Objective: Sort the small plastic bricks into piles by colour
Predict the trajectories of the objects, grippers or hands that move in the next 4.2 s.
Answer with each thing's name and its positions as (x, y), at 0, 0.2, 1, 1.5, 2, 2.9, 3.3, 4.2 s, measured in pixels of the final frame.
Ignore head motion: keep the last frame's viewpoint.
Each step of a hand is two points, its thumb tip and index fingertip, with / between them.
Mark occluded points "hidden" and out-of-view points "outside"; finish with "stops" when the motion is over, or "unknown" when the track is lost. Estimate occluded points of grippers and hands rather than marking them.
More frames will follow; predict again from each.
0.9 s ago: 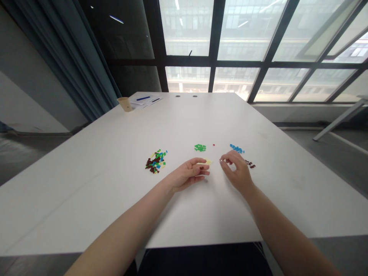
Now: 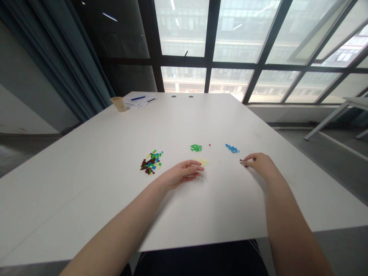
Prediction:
green brick: hidden hidden hidden hidden hidden (193, 164) (195, 171) (199, 174)
left hand: (198, 168)/(200, 165) (197, 167)/(199, 164) (155, 142)/(155, 141) (160, 154)/(160, 153) unknown
right hand: (244, 162)/(244, 162) (244, 166)/(244, 165) (235, 158)/(235, 162) (217, 181)/(224, 186) (217, 180)/(225, 184) (215, 180)/(223, 184) (215, 180)/(222, 184) (203, 178)/(199, 168)

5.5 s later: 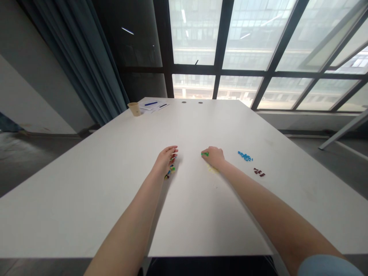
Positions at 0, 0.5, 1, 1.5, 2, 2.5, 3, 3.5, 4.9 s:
tiny blue brick: hidden hidden hidden (212, 170) (213, 171) (219, 176) (224, 175) (251, 162) hidden
left hand: (177, 149)/(177, 148) (173, 154)/(175, 153) (179, 156)/(181, 156) (211, 168)/(214, 168) (212, 169)/(215, 170) (217, 176)/(221, 175) (217, 176)/(221, 175) (212, 171)/(214, 169) (171, 158)/(173, 160)
right hand: (203, 155)/(202, 154) (218, 169)/(227, 175) (220, 181)/(228, 188) (225, 179)/(233, 187) (225, 178)/(232, 186) (225, 180)/(221, 174) (228, 174)/(223, 173) (252, 162)/(251, 162) (221, 185)/(231, 191)

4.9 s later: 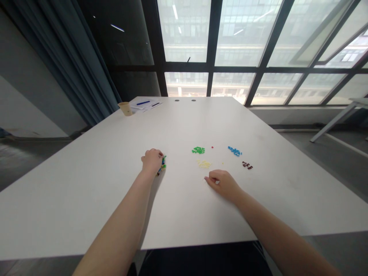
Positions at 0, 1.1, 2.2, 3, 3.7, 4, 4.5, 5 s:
blue brick: hidden (193, 165) (197, 169) (205, 162) (229, 149) hidden hidden hidden
left hand: (161, 156)/(163, 157) (192, 162)/(194, 160) (198, 166)/(200, 164) (201, 165)/(203, 162) (193, 159)/(195, 158) (161, 145)/(163, 144) (166, 156)/(166, 157) (177, 152)/(178, 150)
right hand: (207, 178)/(217, 184) (208, 177)/(217, 184) (208, 176)/(206, 170) (209, 162)/(207, 158) (232, 147)/(229, 147) (220, 160)/(223, 165) (211, 173)/(218, 179) (211, 173)/(220, 178)

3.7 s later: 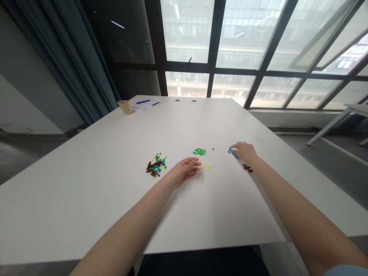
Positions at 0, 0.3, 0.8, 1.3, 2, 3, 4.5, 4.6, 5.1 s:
left hand: (197, 161)/(197, 160) (163, 146)/(166, 145) (167, 157)/(167, 158) (179, 153)/(180, 151) (195, 163)/(193, 155) (196, 165)/(195, 153) (159, 148)/(161, 146) (160, 153)/(163, 152) (162, 160)/(164, 160)
right hand: (233, 149)/(231, 149) (222, 162)/(225, 168) (213, 175)/(220, 181) (214, 175)/(222, 181) (214, 175)/(222, 180) (203, 170)/(202, 168) (207, 160)/(212, 165) (213, 167)/(220, 173) (218, 170)/(227, 176)

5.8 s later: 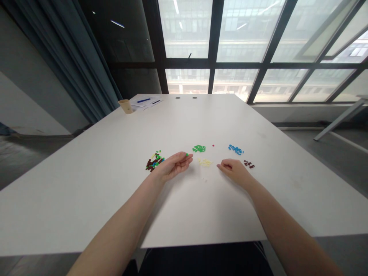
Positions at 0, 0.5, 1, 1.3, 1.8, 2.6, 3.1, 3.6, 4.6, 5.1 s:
small green brick: (187, 156) (191, 163) (192, 164) (194, 163) (195, 157) (198, 150) (197, 152) (197, 150) hidden hidden
left hand: (186, 154)/(186, 155) (191, 162)/(195, 159) (192, 162)/(195, 159) (194, 162)/(196, 161) (191, 157)/(192, 157) (181, 148)/(183, 152) (182, 149)/(183, 152) (182, 149)/(183, 152) (163, 164)/(166, 162) (167, 160)/(168, 158)
right hand: (219, 165)/(230, 171) (218, 166)/(230, 171) (217, 163)/(219, 168) (202, 166)/(196, 162) (197, 157)/(195, 158) (199, 150)/(200, 154) (197, 153)/(198, 154) (200, 151)/(199, 154) (220, 168)/(231, 171) (222, 166)/(233, 169)

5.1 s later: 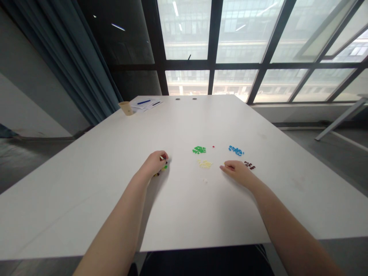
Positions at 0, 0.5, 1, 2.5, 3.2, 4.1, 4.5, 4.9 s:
blue brick: hidden (190, 161) (196, 167) (230, 149) hidden hidden hidden hidden
small red brick: hidden hidden hidden hidden hidden (184, 162) (193, 162) (195, 166)
left hand: (167, 162)/(169, 160) (191, 161)/(189, 152) (197, 167)/(197, 158) (200, 167)/(199, 163) (166, 154)/(167, 154) (185, 161)/(185, 162) (191, 163)/(192, 160) (194, 165)/(195, 163)
right hand: (222, 168)/(234, 171) (221, 169)/(232, 172) (220, 170)/(231, 173) (234, 153)/(232, 151) (212, 167)/(221, 174) stops

